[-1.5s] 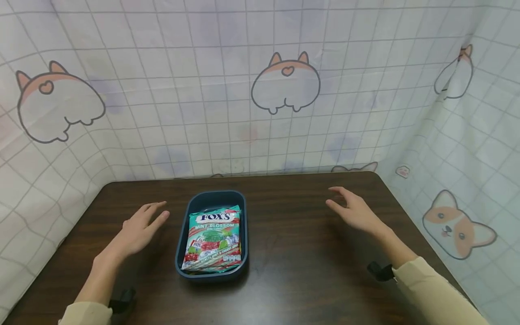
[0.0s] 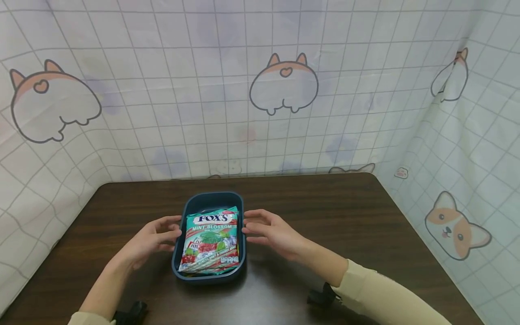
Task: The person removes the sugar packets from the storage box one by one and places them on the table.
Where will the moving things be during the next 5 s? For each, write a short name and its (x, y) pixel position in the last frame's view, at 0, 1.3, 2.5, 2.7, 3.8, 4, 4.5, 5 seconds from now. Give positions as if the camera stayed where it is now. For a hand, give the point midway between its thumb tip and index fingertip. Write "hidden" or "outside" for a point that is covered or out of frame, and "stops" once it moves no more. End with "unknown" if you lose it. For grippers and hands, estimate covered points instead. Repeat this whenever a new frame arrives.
teal Fox's Mint Blossom candy packet: (210, 241) (209, 239) (207, 236) (206, 235) (221, 224) (229, 219) (249, 210) (266, 201)
right hand: (246, 218) (225, 218) (211, 224) (209, 227) (226, 216) (233, 211) (252, 202) (270, 194)

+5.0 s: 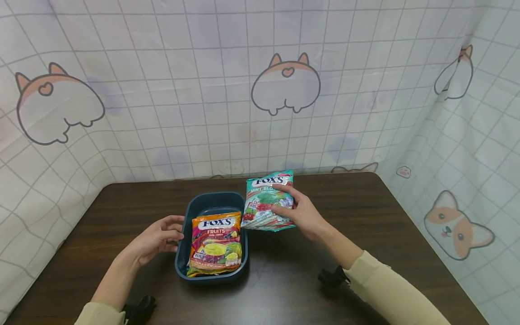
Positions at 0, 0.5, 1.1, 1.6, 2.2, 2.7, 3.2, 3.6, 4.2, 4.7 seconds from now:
teal Fox's Mint Blossom candy packet: (268, 201) (281, 201) (275, 207) (272, 208) stops
right hand: (272, 194) (284, 192) (276, 199) (273, 200) (273, 202) (276, 191) (259, 197) (243, 206) (221, 215) (213, 219)

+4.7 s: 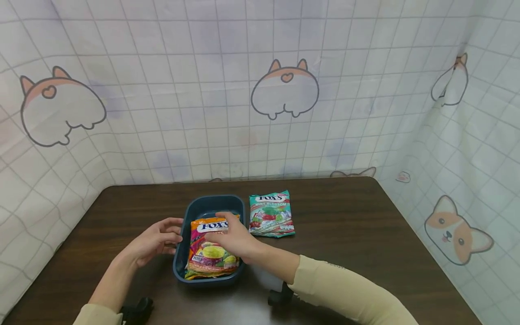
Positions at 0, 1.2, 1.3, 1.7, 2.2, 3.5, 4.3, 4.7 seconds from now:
orange Fox's Fruits candy packet: (214, 246) (211, 245) (211, 245) (210, 244) (209, 242) (208, 242) (214, 237) (226, 225)
right hand: (212, 221) (220, 217) (220, 217) (219, 220) (215, 224) (209, 234) (216, 225) (229, 215)

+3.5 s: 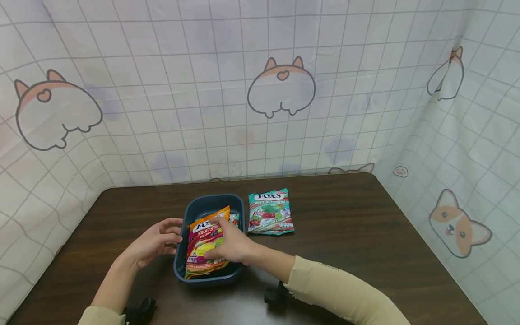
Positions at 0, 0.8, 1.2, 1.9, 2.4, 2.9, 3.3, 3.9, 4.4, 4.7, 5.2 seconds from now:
orange Fox's Fruits candy packet: (208, 242) (214, 237) (225, 225) (249, 215) (263, 212) (280, 210) (291, 209) (309, 206) (316, 204) (317, 205) (310, 206)
right hand: (208, 233) (216, 225) (228, 214) (253, 204) (266, 201) (283, 200) (294, 199) (310, 195) (317, 194) (317, 195) (308, 196)

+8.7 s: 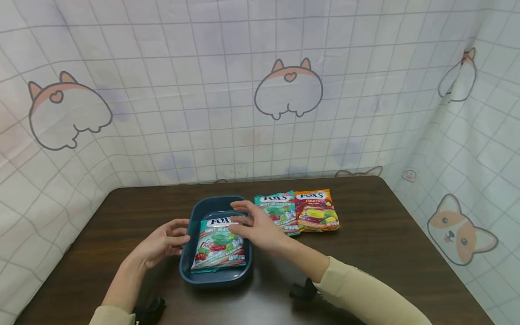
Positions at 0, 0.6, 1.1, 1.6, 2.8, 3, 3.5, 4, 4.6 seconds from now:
right hand: (231, 213) (216, 224) (217, 221) (219, 219) (223, 219) (224, 220) (221, 220) (220, 223) (216, 223)

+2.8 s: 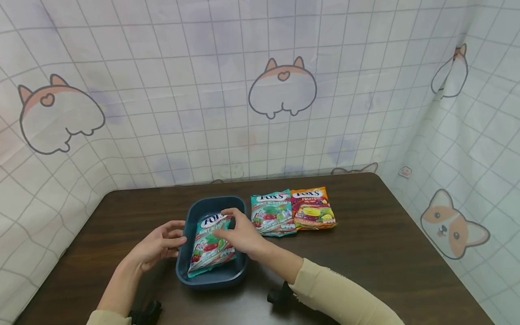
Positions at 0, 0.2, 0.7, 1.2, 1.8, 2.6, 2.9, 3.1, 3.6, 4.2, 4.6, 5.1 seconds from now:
teal Fox's Mint Blossom candy packet: (213, 244) (212, 243) (212, 242) (211, 242) (209, 241) (210, 240) (209, 240) (209, 239) (208, 238) (214, 234) (220, 231) (234, 227)
right hand: (219, 219) (220, 220) (217, 220) (217, 223) (212, 223) (209, 229) (208, 229) (208, 230) (208, 229) (215, 225) (221, 221) (236, 216)

